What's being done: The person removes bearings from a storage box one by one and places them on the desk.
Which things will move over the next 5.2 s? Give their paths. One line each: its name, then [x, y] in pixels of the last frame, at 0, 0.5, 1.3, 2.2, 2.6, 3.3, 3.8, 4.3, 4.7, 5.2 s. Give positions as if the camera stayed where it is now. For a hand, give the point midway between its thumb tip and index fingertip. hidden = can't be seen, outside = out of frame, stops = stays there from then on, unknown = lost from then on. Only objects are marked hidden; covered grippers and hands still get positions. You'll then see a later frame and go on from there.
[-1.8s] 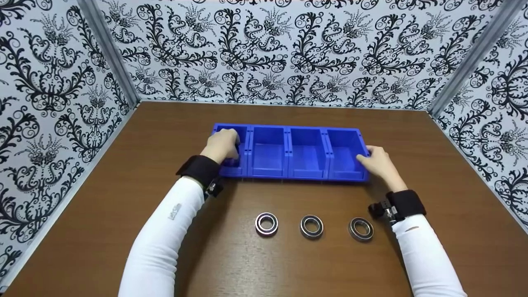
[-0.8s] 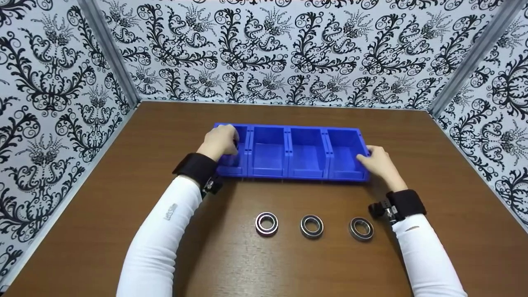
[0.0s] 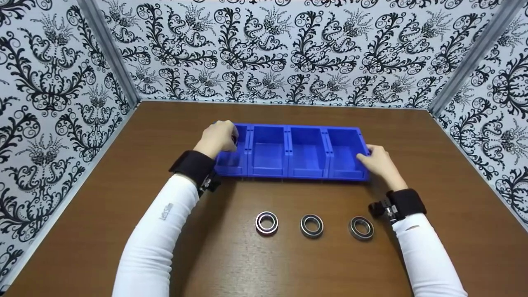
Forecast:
metal ball bearing with black seal: [234, 139] [234, 137] [234, 137] [232, 139] [232, 141] [230, 146] [228, 149] [227, 155] [227, 160] [225, 167]
left hand: [235, 146] [235, 144] [235, 144] [234, 144] [234, 146] [234, 151] [233, 156] [231, 161] [231, 166] [230, 173]

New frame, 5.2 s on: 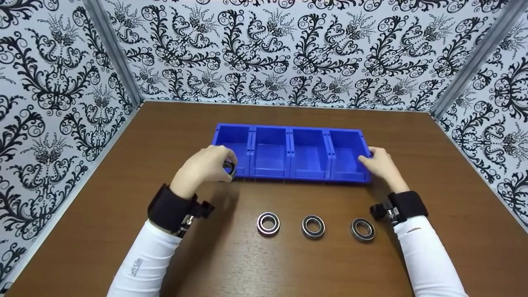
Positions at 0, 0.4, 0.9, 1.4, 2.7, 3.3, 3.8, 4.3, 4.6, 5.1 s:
metal ball bearing with black seal: [228, 167] [226, 173] [225, 181] [224, 189] [223, 205] [223, 212] [224, 215] stops
left hand: [233, 174] [231, 180] [229, 187] [228, 196] [227, 213] [225, 219] [226, 223] stops

